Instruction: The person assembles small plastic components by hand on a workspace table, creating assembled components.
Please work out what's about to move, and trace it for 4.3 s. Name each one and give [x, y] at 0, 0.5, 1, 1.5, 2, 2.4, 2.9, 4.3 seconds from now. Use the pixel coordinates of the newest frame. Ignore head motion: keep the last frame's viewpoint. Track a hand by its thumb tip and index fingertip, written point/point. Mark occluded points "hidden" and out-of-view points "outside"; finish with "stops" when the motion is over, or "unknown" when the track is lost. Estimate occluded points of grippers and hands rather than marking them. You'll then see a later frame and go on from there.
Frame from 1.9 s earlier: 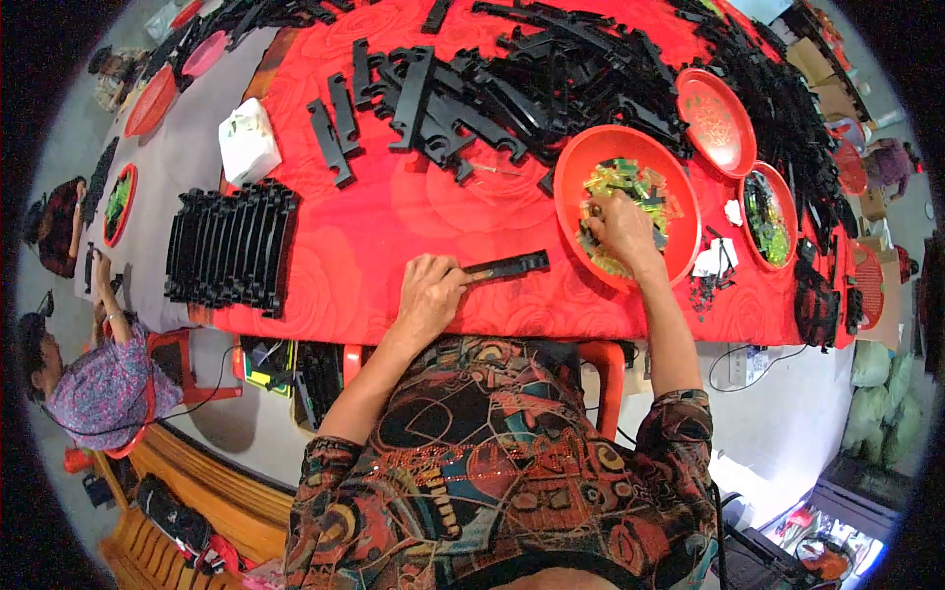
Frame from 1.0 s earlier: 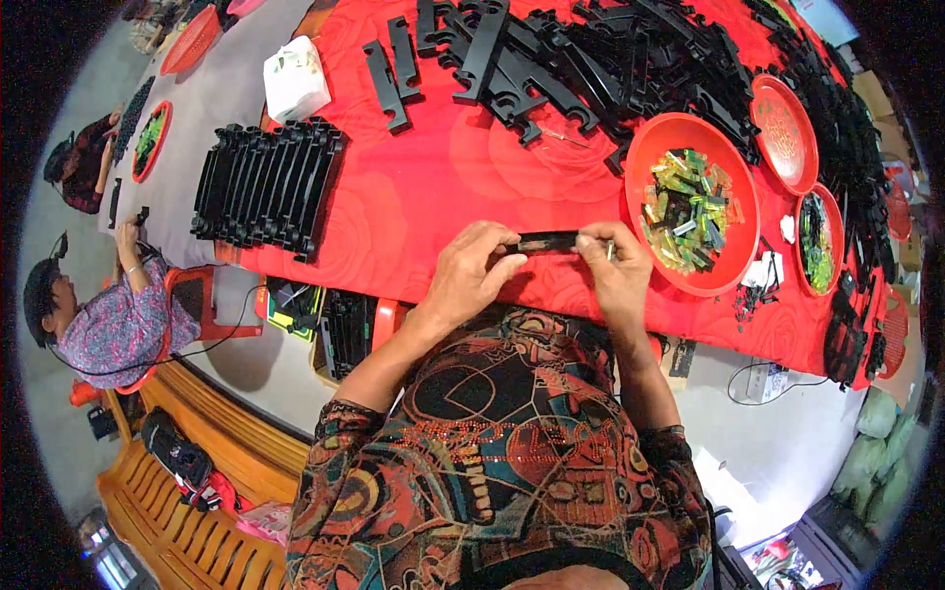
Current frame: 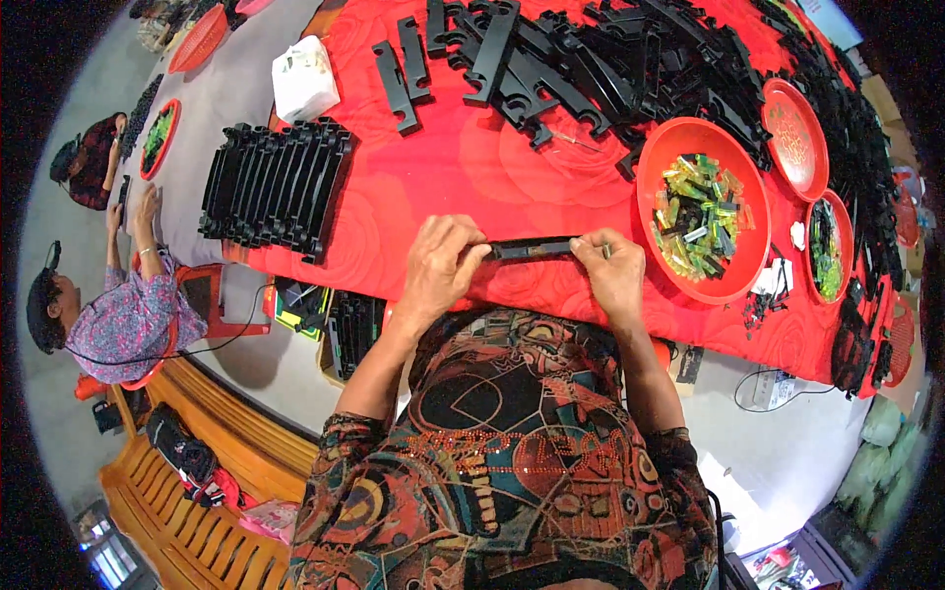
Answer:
long black plastic housing: [526, 249] [540, 251] [544, 248] [544, 254] [549, 254] [548, 249] [542, 250] [552, 248]
thin metal tool: [605, 252] [583, 251] [574, 251] [568, 259] [571, 264] [572, 255] [570, 258] [624, 270]
left hand: [486, 248]/[475, 240] [506, 266]/[496, 243] [532, 248]/[513, 236] [531, 258]/[510, 242] [537, 262]/[514, 243] [538, 251]/[516, 234] stops
right hand: [576, 243]/[581, 249] [558, 244]/[571, 251] [558, 244]/[571, 249] [552, 249]/[566, 253] [555, 253]/[566, 257] [559, 246]/[570, 250] [553, 247]/[565, 252] [630, 243]/[612, 232]

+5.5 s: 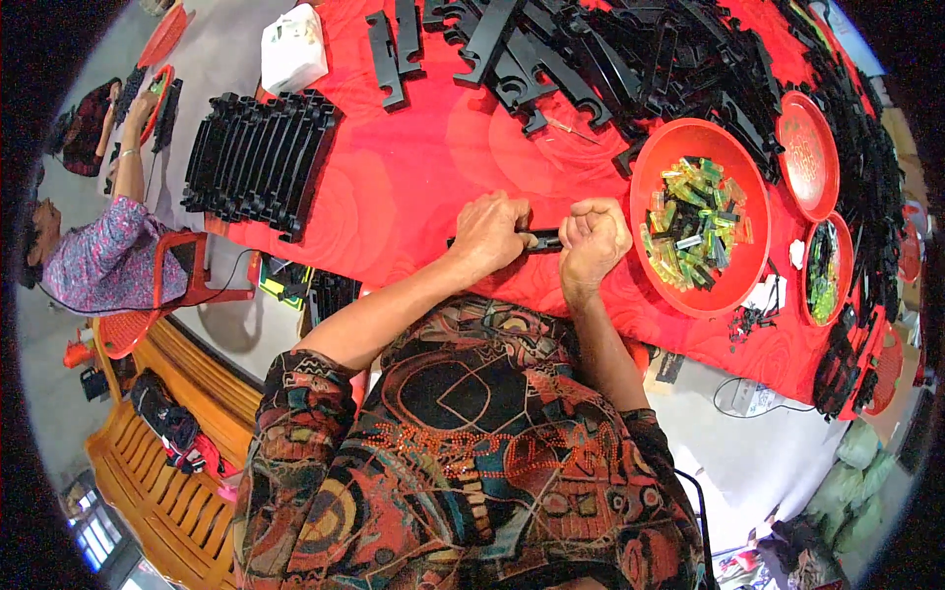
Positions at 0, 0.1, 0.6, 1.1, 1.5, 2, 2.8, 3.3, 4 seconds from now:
thin metal tool: hidden hidden hidden hidden [554, 240] [581, 253] [595, 307] [612, 307] [557, 251]
left hand: [532, 244]/[515, 229] [532, 245]/[514, 229] [532, 238]/[516, 222] [536, 237]/[518, 220] [537, 237]/[520, 219] [518, 235]/[506, 218] [525, 255]/[552, 248] [504, 237]/[509, 219] [498, 265]/[511, 249]
right hand: [598, 211]/[581, 208] [597, 211]/[579, 209] [598, 210]/[578, 210] [595, 207]/[577, 207] [587, 209]/[568, 211] [616, 240]/[603, 237] [619, 288]/[607, 277] [645, 303]/[641, 283] [605, 221]/[598, 204]

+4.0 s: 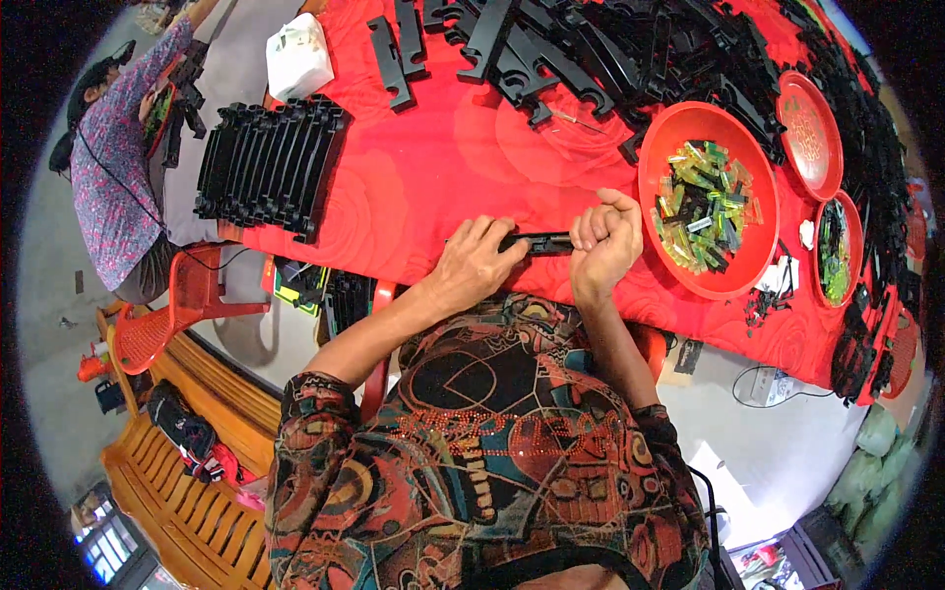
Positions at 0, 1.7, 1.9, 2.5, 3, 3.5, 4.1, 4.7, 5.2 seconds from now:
long black plastic housing: [529, 243] [420, 183] [235, 176] [249, 173] hidden hidden hidden hidden hidden
long black plastic housing: [489, 32] [489, 32] [489, 32] [489, 32] [489, 32] [489, 32] [489, 32] [481, 25] [509, 49]
thin metal tool: [569, 240] [601, 246] [561, 272] [549, 524] hidden hidden hidden hidden [681, 330]
left hand: [512, 258]/[523, 241] [406, 213]/[407, 201] [248, 166]/[240, 164] [264, 166]/[251, 159] [358, 188]/[355, 180] [358, 190]/[357, 184] [356, 190]/[356, 182] [452, 57]/[425, 69] [457, 110]/[454, 113]
right hand: [614, 208]/[606, 191] [633, 219]/[629, 209] [575, 229]/[567, 225] outside unknown

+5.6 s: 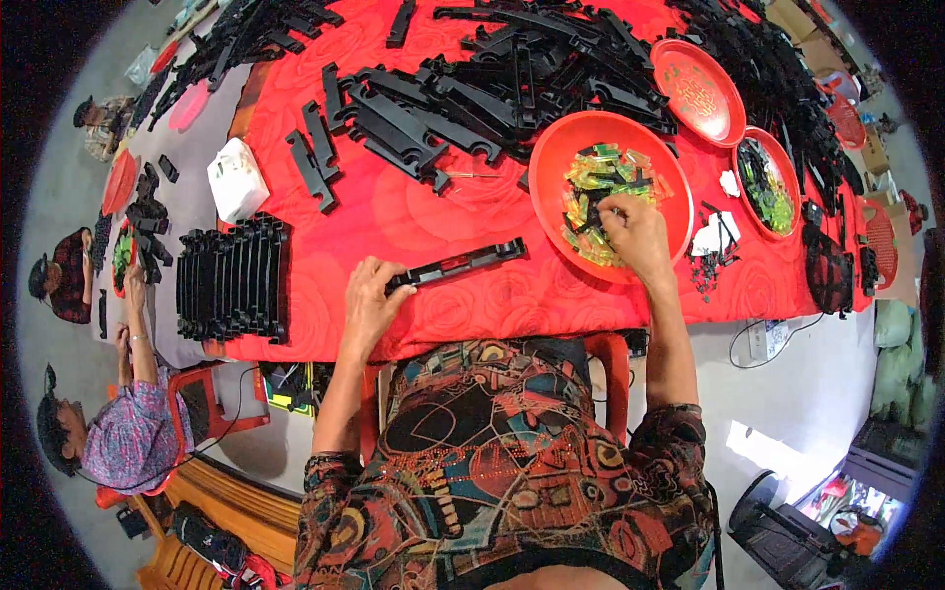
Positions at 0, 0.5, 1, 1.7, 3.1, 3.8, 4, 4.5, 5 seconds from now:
thin metal tool: hidden hidden hidden [500, 263] [490, 265] [481, 265] [483, 266] [474, 274] [525, 294]
small translucent plastic insert: hidden hidden [585, 228] [462, 262] [457, 267] stops
left hand: [412, 290]/[401, 272] [416, 289]/[404, 269] [421, 295]/[408, 271] [445, 286]/[442, 273] [449, 289]/[440, 262] [451, 294]/[444, 267] [450, 292]/[443, 274] [448, 273]/[437, 266] [443, 271]/[431, 264]
right hand: [605, 212]/[603, 207] [569, 227]/[570, 222] [587, 221]/[593, 217] [476, 252]/[486, 252] [472, 256]/[483, 259] [465, 260]/[476, 260] [466, 260]/[477, 261] [462, 262]/[470, 260] [464, 280]/[463, 268]

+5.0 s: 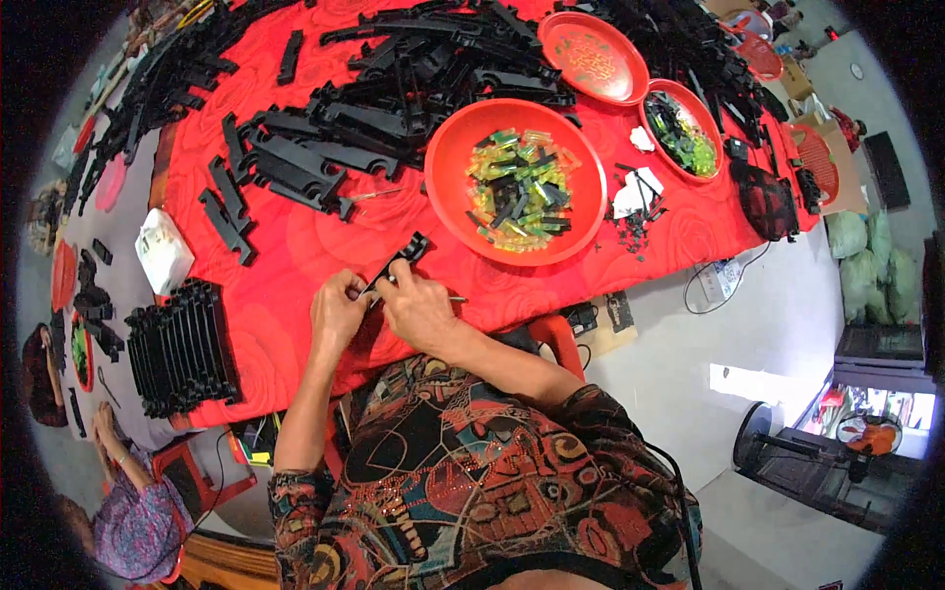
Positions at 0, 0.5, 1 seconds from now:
left hand: [369, 296]/[356, 292] [360, 319]/[363, 297] [377, 319]/[373, 299]
right hand: [390, 300]/[385, 289] [390, 301]/[385, 287] [422, 273]/[408, 253]

